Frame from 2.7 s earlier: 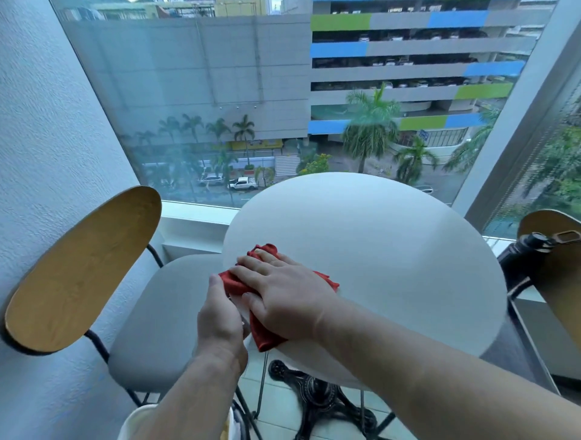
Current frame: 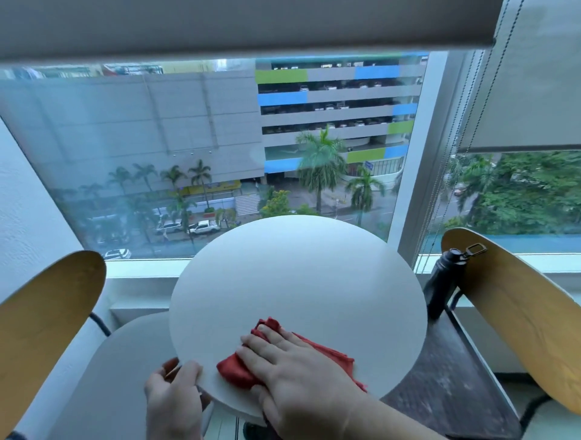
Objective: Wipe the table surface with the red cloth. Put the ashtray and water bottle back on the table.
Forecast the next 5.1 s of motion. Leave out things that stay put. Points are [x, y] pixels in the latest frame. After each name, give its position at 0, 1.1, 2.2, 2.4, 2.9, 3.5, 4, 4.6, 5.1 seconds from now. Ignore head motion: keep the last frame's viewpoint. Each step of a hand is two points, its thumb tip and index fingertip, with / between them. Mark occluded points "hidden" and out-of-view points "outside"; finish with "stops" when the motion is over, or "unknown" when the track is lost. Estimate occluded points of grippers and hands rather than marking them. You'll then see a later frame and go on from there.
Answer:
red cloth: [286, 357] [254, 345] [336, 270] [387, 286] [525, 312] [491, 354] [468, 406] [462, 416] [459, 414]
left hand: [196, 366]/[182, 357] [198, 354]/[177, 343] [286, 238]/[287, 229] [340, 240]/[336, 235] [513, 304]/[507, 277] [481, 355]/[476, 345] [454, 399]/[440, 381] [445, 423]/[450, 416] [457, 359]/[454, 362]
right hand: [253, 382]/[237, 342] [242, 337]/[230, 321] [393, 263]/[397, 239] [444, 264]/[441, 258] outside/[576, 287] [531, 359]/[530, 357] [504, 408]/[507, 385] [504, 424]/[487, 419] [488, 382]/[477, 373]

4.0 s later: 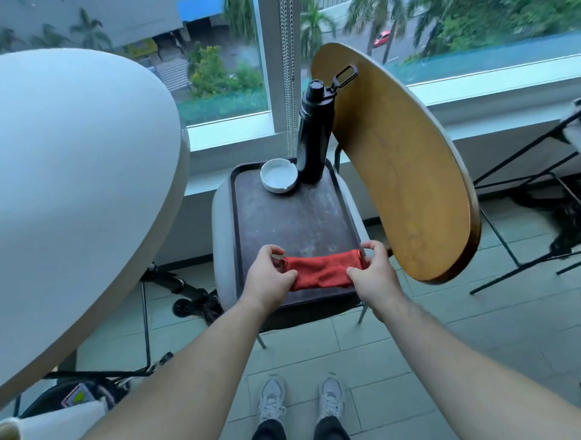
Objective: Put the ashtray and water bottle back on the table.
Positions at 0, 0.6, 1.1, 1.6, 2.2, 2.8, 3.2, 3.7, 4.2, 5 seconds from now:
white round ashtray: [279, 175] [279, 175] [279, 175] [279, 175] [279, 175] [272, 188] [267, 148] [180, 77] outside outside
left hand: [296, 274]/[286, 257] [294, 293]/[305, 283] [287, 237]/[289, 239] [260, 69]/[247, 79] [236, 54]/[219, 78] [233, 60]/[219, 76] [229, 70]/[224, 75] [124, 62]/[127, 43] outside outside
right hand: [351, 268]/[358, 244] [353, 279]/[340, 277] [330, 251]/[321, 242] [296, 193]/[294, 181] [267, 182]/[280, 160] [257, 200]/[278, 174] [253, 164]/[270, 114] [137, 106]/outside outside outside

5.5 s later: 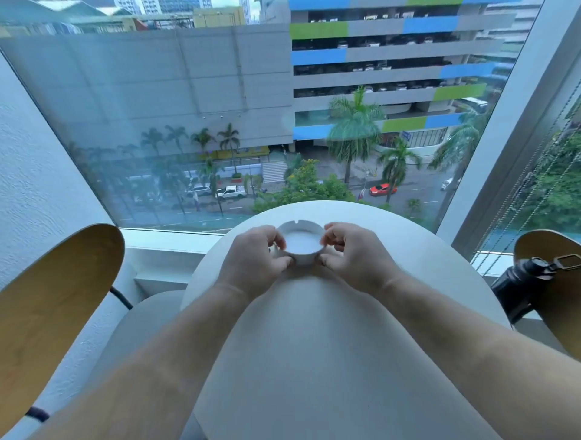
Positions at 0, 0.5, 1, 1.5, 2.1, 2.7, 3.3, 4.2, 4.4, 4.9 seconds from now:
white round ashtray: [301, 241] [299, 218] [300, 216] [289, 217] stops
black water bottle: [517, 289] [517, 289] [517, 289] [517, 289] [517, 289] [518, 294] [524, 292] [568, 237] [490, 227] [356, 208]
left hand: [292, 262]/[283, 252] [289, 233]/[283, 224] [293, 233]/[286, 220] [402, 288]/[398, 283] [538, 284]/[533, 282] [509, 264]/[489, 266] [507, 263]/[490, 262] outside/[559, 226] [529, 217]/[499, 229] [379, 203]/[358, 193]
right hand: [323, 260]/[324, 249] [317, 232]/[319, 222] [320, 236]/[324, 214] [404, 301]/[403, 287] outside [509, 290]/[537, 286] [523, 284]/[538, 267] outside outside/[529, 188] [389, 280]/[388, 244]

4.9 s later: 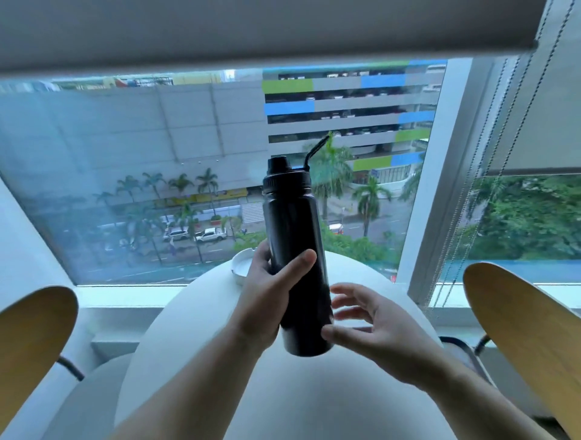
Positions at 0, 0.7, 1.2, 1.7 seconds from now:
white round ashtray: [247, 266] [247, 266] [255, 268] [261, 263]
black water bottle: [297, 260] [307, 241] [300, 222] [301, 210]
left hand: [311, 257]/[297, 246] [321, 266]/[305, 240] [256, 284]/[234, 246] [261, 278]/[246, 251]
right hand: [324, 331]/[328, 292] [300, 303]/[314, 260] [292, 274]/[306, 241] [294, 257]/[307, 231]

